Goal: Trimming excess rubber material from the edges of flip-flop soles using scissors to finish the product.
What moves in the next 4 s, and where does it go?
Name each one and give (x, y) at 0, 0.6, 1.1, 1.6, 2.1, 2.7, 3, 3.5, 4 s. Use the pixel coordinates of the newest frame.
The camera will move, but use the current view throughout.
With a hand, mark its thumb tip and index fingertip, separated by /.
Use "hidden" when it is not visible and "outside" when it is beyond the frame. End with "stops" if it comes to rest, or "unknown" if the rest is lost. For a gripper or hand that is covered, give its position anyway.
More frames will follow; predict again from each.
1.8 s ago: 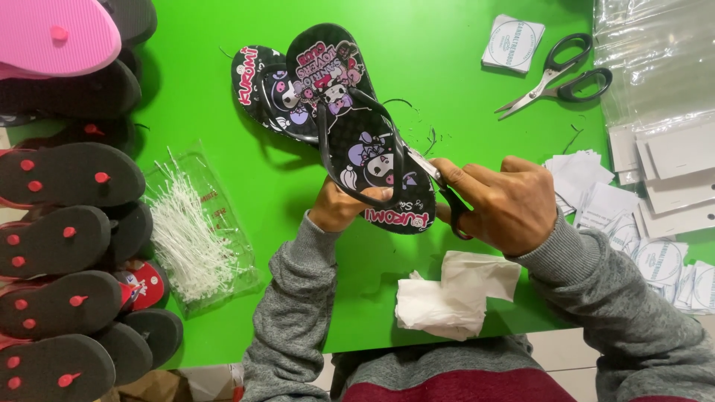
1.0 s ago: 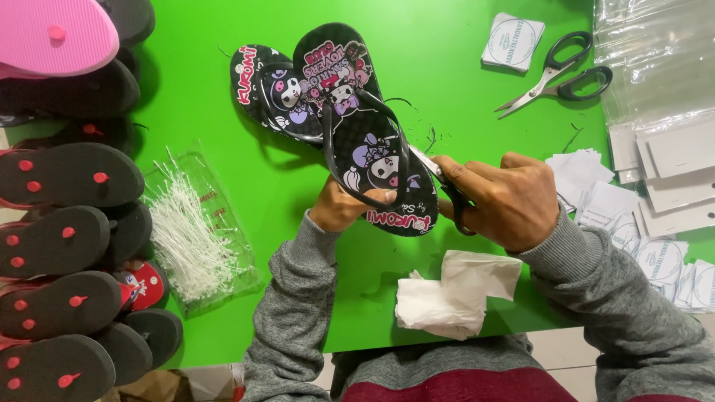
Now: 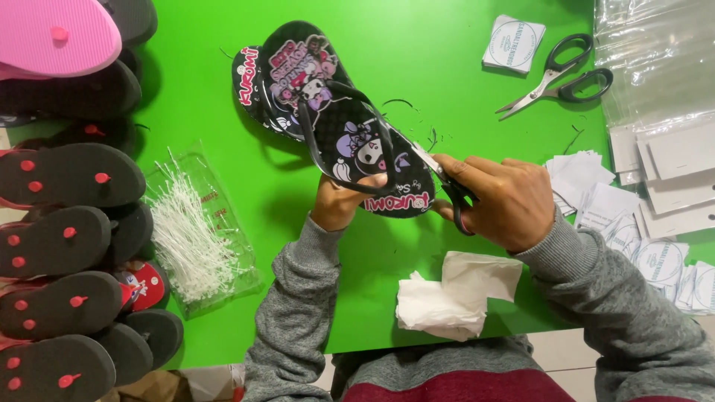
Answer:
black Kuromi flip-flop: (344, 123) (337, 121) (337, 121) (346, 122) (348, 123) (351, 124) (356, 124) stops
left hand: (390, 179)/(375, 134) (383, 178)/(366, 137) (384, 181)/(369, 147) (382, 185)/(365, 161) (378, 188)/(363, 157) (376, 189)/(367, 165) (379, 193)/(366, 163) (379, 196)/(368, 167) (385, 189)/(382, 170)

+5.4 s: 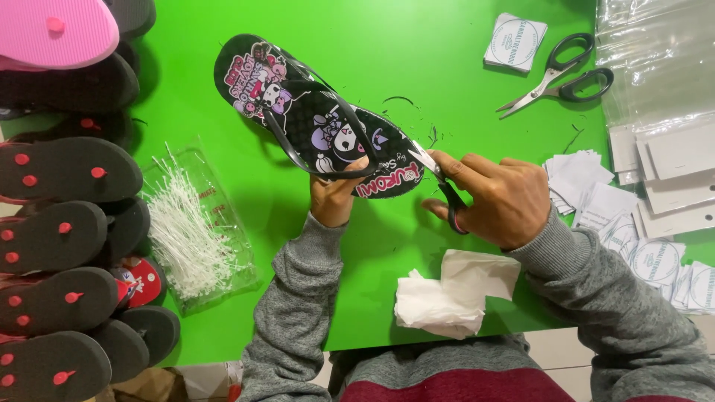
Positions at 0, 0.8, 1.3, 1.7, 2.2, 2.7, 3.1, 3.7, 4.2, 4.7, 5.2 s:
black Kuromi flip-flop: (317, 117) (321, 115) (328, 114) (336, 114) (342, 117) (326, 119) (335, 114) (336, 110) (342, 115) (329, 120) (318, 123)
small black-handled scissors: (442, 181) (442, 180) (443, 180) (445, 183) (446, 181) (461, 170) (450, 189) (454, 176) (452, 190) (464, 189) (428, 200)
left hand: (362, 172)/(366, 168) (366, 173)/(370, 174) (369, 180)/(365, 164) (371, 180)/(361, 165) (375, 176)/(364, 162) (365, 174)/(362, 168) (378, 184)/(369, 162) (372, 187)/(385, 179) (393, 168)/(410, 131) (361, 187)/(373, 134) (401, 176)/(363, 132)
right hand: (428, 201)/(430, 159) (430, 197)/(433, 160) (430, 204)/(434, 164) (429, 208)/(433, 163) (432, 201)/(432, 162) (430, 186)/(438, 139) (422, 186)/(427, 157) (416, 192)/(424, 143) (417, 194)/(421, 158) (425, 186)/(438, 160) (413, 200)/(408, 169)

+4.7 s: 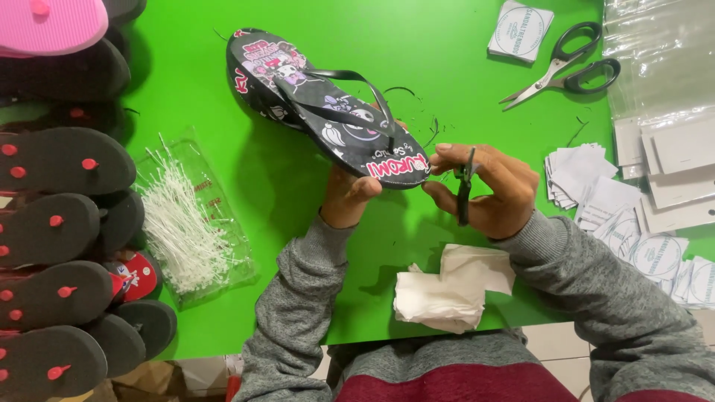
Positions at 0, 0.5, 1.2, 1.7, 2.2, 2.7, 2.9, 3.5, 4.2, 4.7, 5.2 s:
black Kuromi flip-flop: (327, 112) (315, 115) (331, 100) (336, 99) (337, 97) (332, 99) (330, 96) (332, 97) (332, 96) (335, 92) (336, 91)
small black-handled scissors: (465, 184) (428, 195) stops
left hand: (359, 181)/(372, 127) (400, 170)/(362, 124) (345, 161)/(366, 118) (346, 153)/(373, 122) (352, 153)/(374, 120) (365, 157)/(373, 117) (364, 158)/(372, 116) (357, 155)/(369, 115) (372, 155)/(375, 112) (378, 156)/(375, 113) (382, 158)/(374, 111)
right hand: (425, 180)/(439, 154) (413, 195)/(408, 163) (417, 191)/(404, 163) (417, 194)/(409, 167) (415, 192)/(410, 164) (418, 187)/(405, 156) (416, 191)/(406, 160) (410, 198)/(402, 162) (405, 199)/(401, 158) (406, 198)/(403, 159) (407, 193)/(404, 157)

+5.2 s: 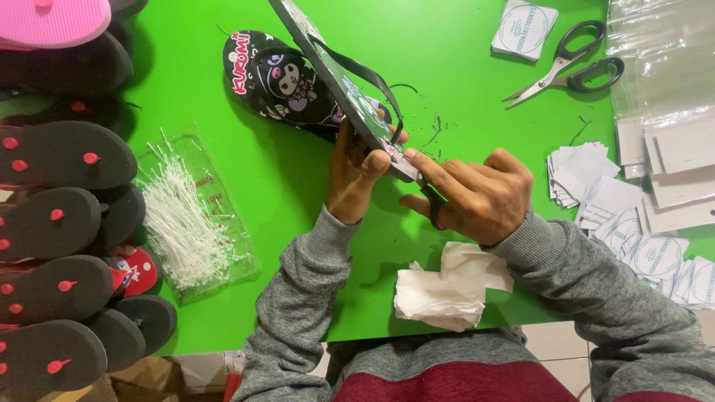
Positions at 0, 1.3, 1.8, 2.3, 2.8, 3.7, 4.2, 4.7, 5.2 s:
black Kuromi flip-flop: (340, 87) (340, 90) (341, 91) (339, 89) (325, 93) (342, 96) stops
left hand: (385, 155)/(377, 108) (360, 149)/(376, 113) (365, 149)/(377, 114) (378, 150)/(378, 109) (338, 149)/(359, 104) (336, 142)/(374, 112) (341, 141)/(376, 111) (346, 143)/(376, 112) (347, 144)/(376, 109)

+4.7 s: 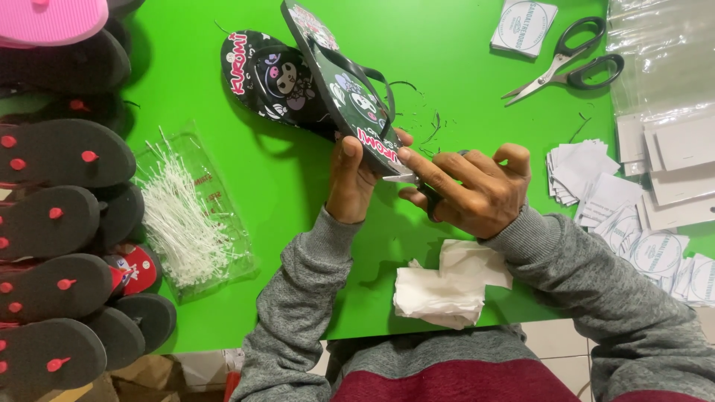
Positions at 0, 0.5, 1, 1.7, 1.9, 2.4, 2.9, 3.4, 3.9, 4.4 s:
left hand: (345, 141)/(375, 110) (346, 142)/(374, 107) (350, 144)/(378, 113) (351, 142)/(378, 113) (358, 146)/(377, 114) (355, 146)/(378, 114) (357, 147)/(376, 112) (333, 149)/(366, 102) (361, 154)/(369, 110) (369, 151)/(380, 113)
right hand: (409, 187)/(402, 152) (407, 189)/(402, 152) (404, 191)/(401, 152) (404, 192)/(402, 151) (400, 194)/(399, 152) (405, 190)/(402, 153) (409, 187)/(402, 151) (412, 195)/(418, 149) (406, 201)/(404, 157) (404, 199)/(403, 155)

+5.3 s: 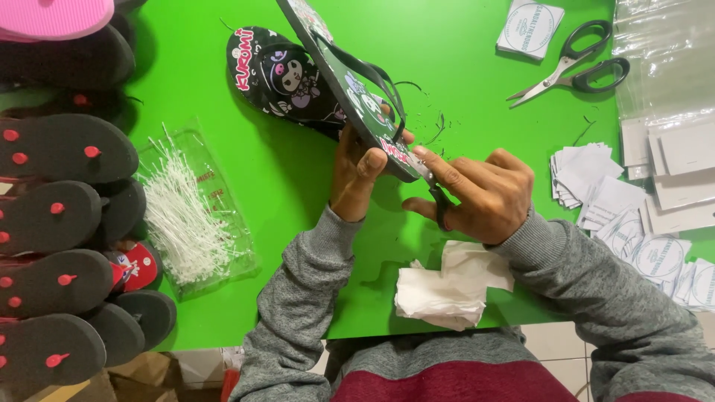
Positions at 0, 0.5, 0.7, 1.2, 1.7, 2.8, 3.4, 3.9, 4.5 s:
black Kuromi flip-flop: (350, 87) (347, 88) (344, 87) (365, 68) (410, 5) (434, 27) stops
black Kuromi flip-flop: (297, 84) (297, 84) (297, 84) (297, 84) (297, 84) (303, 88) (277, 92) (273, 112) (270, 114)
small black-handled scissors: (435, 188) (429, 189) (437, 186) (489, 128) (493, 126) (500, 117) (474, 149) (505, 160) (503, 172)
left hand: (380, 153)/(380, 103) (376, 162)/(375, 100) (375, 156)/(384, 104) (356, 138)/(394, 113) (445, 81)/(404, 40) (299, 91)/(247, 76) (252, 97)/(256, 97) (249, 99)/(259, 95) (248, 94)/(244, 95)
right hand: (415, 196)/(417, 152) (412, 197)/(409, 155) (422, 190)/(420, 152) (450, 146)/(532, 51) (456, 145)/(503, 67) (458, 136)/(480, 101) (445, 165)/(465, 110) (493, 201)/(511, 131) (512, 219)/(505, 150)

